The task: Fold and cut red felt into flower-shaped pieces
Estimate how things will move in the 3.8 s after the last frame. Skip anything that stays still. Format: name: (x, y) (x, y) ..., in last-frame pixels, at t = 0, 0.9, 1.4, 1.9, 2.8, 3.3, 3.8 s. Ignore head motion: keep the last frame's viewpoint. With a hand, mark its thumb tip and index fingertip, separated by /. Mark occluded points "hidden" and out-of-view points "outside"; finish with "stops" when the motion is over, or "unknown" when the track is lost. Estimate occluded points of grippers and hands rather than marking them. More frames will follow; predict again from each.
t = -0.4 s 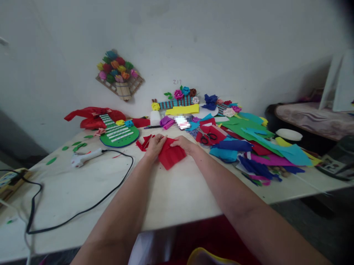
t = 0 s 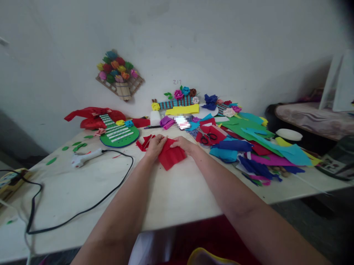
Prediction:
red felt sheet: (171, 154) (174, 159) (169, 142) stops
left hand: (168, 137)/(165, 142) (172, 142)/(166, 147) (157, 132)/(157, 141) (157, 133)/(158, 140) (159, 135)/(159, 140) (159, 136)/(159, 140) unknown
right hand: (170, 147)/(171, 145) (168, 151)/(168, 148) (171, 136)/(168, 137) (166, 141)/(167, 138) (166, 147)/(167, 140) (169, 137)/(168, 139) (170, 137)/(166, 135)

